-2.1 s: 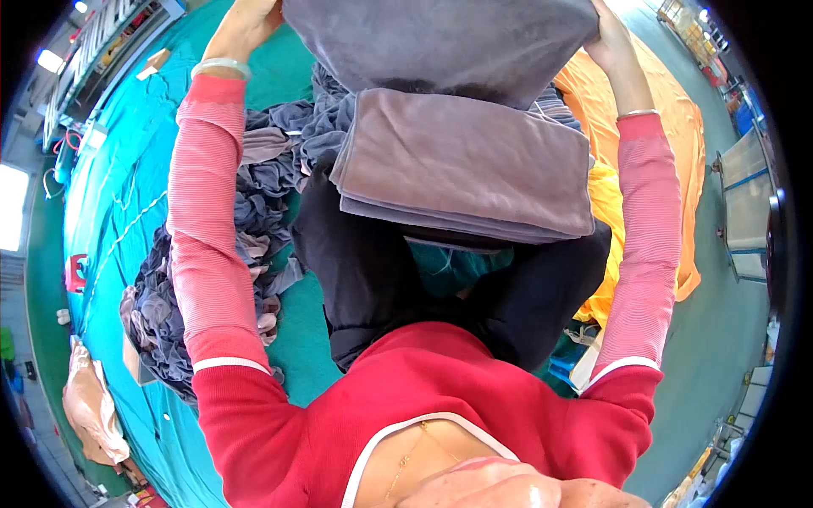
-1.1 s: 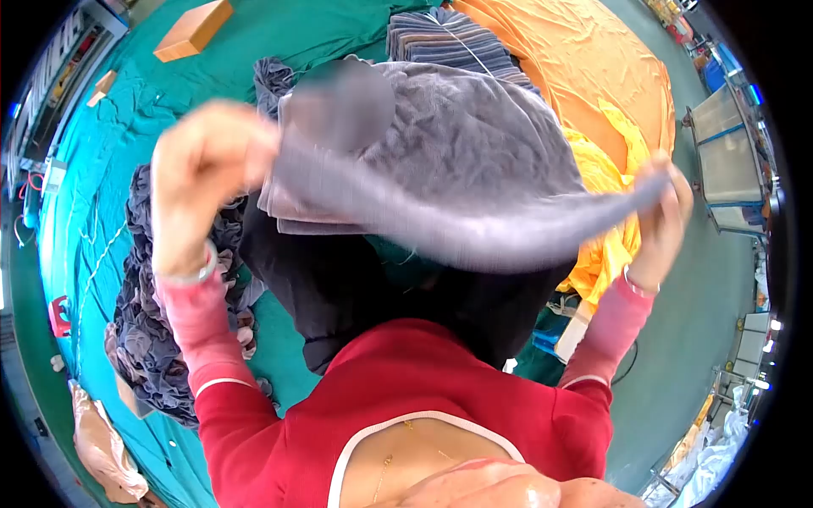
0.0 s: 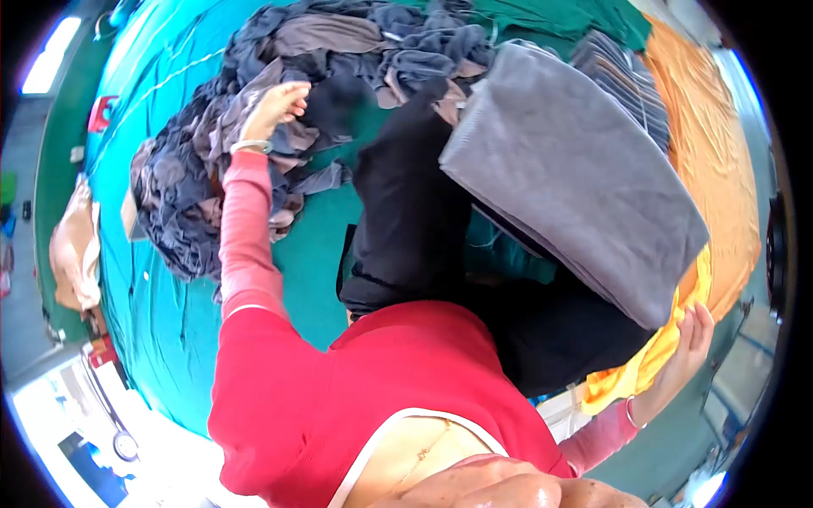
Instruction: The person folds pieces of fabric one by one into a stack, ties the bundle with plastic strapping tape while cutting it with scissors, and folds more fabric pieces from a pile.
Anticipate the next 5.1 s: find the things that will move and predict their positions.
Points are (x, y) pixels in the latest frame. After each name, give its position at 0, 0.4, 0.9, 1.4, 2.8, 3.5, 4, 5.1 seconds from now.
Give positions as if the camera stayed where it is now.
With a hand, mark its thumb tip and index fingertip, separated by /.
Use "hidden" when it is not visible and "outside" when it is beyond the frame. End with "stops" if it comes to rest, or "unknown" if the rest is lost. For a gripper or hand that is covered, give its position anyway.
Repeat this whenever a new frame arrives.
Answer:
mauve towel with logo: hidden (281, 168) (299, 137) (342, 16) hidden (669, 1) (711, 64) hidden
blue-grey towel: hidden (262, 153) (263, 133) (313, 82) (465, 8) outside outside (690, 45)
left hand: (305, 89)/(309, 88) (311, 154)/(298, 138) (288, 136)/(282, 140) outside outside unknown
right hand: (691, 316)/(698, 304) (711, 314)/(716, 298) (716, 331)/(721, 314) (727, 206)/(729, 176) unknown

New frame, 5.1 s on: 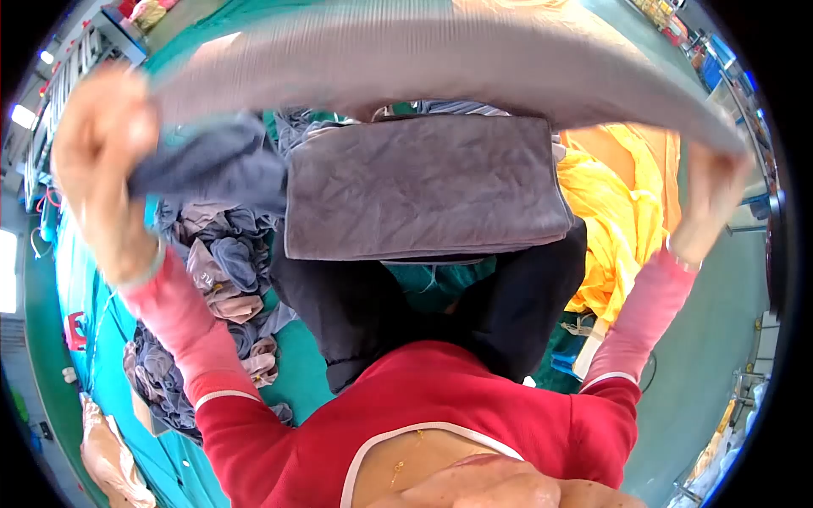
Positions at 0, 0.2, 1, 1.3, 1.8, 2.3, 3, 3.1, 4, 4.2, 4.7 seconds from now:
mauve towel with logo: (432, 66) (458, 204) (453, 146) (426, 187) stops
blue-grey towel: (216, 168) (263, 214) (262, 197) (240, 161) (264, 77) (262, 53) (318, 41) (335, 39) (427, 44) (472, 25) (485, 213)
left hand: (134, 112)/(131, 81) (236, 245)/(218, 236) (256, 174)/(264, 147) (242, 100)/(235, 95) outside outside outside outside outside outside (286, 240)/(294, 229)
right hand: (750, 158)/(733, 117) (713, 267)/(705, 232) (586, 171)/(580, 141) (565, 158)/(569, 139) (246, 0)/(252, 8) outside outside outside outside (661, 19)/outside (683, 261)/(684, 235)

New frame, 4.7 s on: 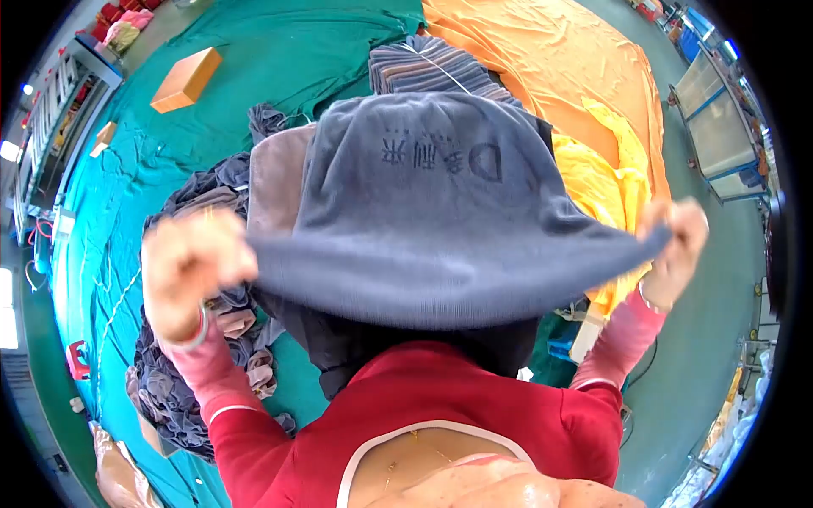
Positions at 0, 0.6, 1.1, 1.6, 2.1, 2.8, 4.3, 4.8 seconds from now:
blue-grey towel: (438, 216) (431, 114) (386, 184) (398, 164) stops
blue-grey towel: (221, 282) (221, 282) (221, 282) (221, 282) (218, 267) (138, 170) (293, 58) (344, 46)
left hand: (240, 265)/(245, 253) (306, 100)/(322, 58) (301, 188)/(308, 135) (215, 246)/(217, 248) (220, 260)/(223, 261) (101, 101)/(123, 64) (150, 8)/outside (183, 24)/(178, 6)
right hand: (668, 242)/(668, 214) (592, 128)/(587, 97) (480, 177)/(477, 122) (452, 188)/(429, 118) (449, 189)/(423, 120) (261, 67)/(266, 41) outside outside

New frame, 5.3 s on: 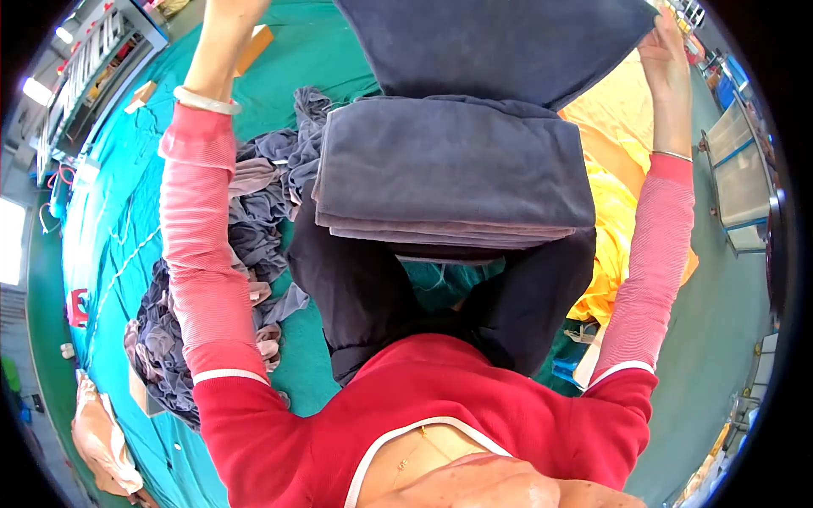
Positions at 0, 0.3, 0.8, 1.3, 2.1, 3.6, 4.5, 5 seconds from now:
blue-grey towel: (489, 44) (567, 33) (497, 211) (488, 208) (499, 179) (503, 184) (501, 168) (509, 142)
left hand: outside (217, 8)/outside (327, 279)/(319, 251) (361, 274)/(357, 246) (397, 195)/(391, 180) (374, 137)/(358, 124) (407, 155)/(416, 96) (423, 90)/(420, 28)

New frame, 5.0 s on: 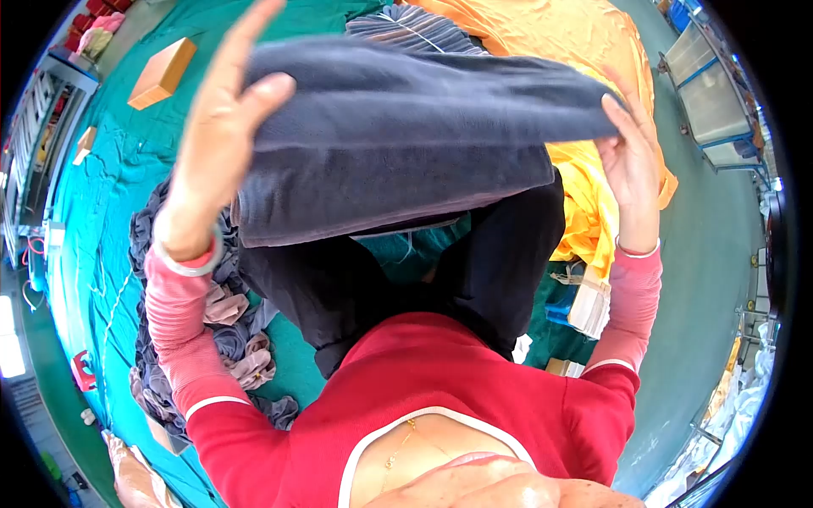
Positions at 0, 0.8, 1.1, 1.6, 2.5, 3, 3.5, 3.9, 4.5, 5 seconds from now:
blue-grey towel: (426, 99) (380, 146) stops
blue-grey towel: hidden (251, 312) (251, 312) (249, 290) (127, 322) (161, 221) (157, 110) (198, 58) (268, 11) outside
left hand: (289, 75)/(276, 6) (230, 168)/(243, 124) (245, 290)/(229, 271) (244, 297)/(244, 294) (71, 330)/(68, 322) (10, 259)/(12, 241) unknown
right hand: (609, 96)/(599, 73) (441, 137)/(425, 74) (446, 129)/(435, 73) (415, 282)/(277, 320) (336, 330)/(299, 430) (183, 167)/(159, 106) (109, 53)/(103, 65) outside unknown

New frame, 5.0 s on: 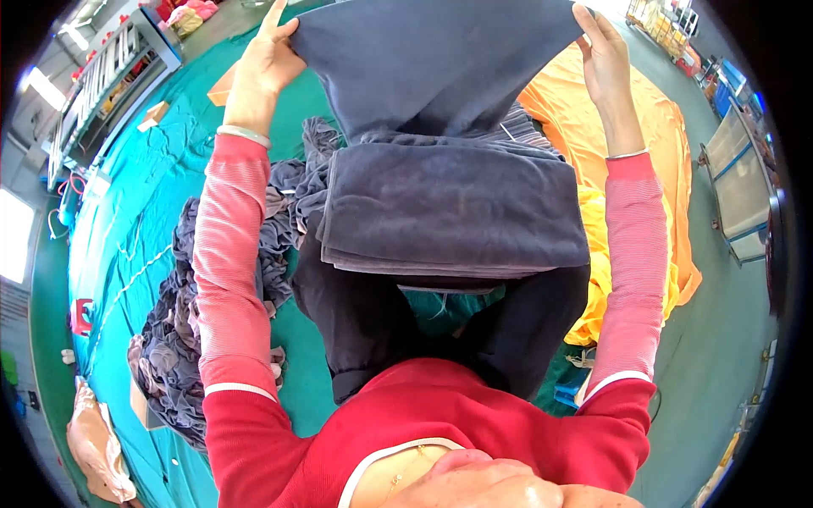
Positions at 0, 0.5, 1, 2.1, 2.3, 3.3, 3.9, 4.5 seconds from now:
blue-grey towel: (432, 63) (449, 56) (498, 226) (455, 215) (445, 207) stops
bunch of blue-grey and mauve towels: (311, 188) hidden hidden hidden hidden (324, 205) (275, 169) (311, 113)
left hand: (290, 21)/(288, 2) (294, 1)/outside (271, 242)/(262, 231) (348, 191)/(347, 143) (418, 211)/(428, 152) (310, 222)/(301, 224) (212, 115)/(220, 112) (216, 51)/(228, 33)
right hand: (583, 10)/(570, 5) (621, 37)/(612, 29) (729, 263)/(716, 246) (584, 221)/(593, 185) (526, 218)/(533, 158) unknown

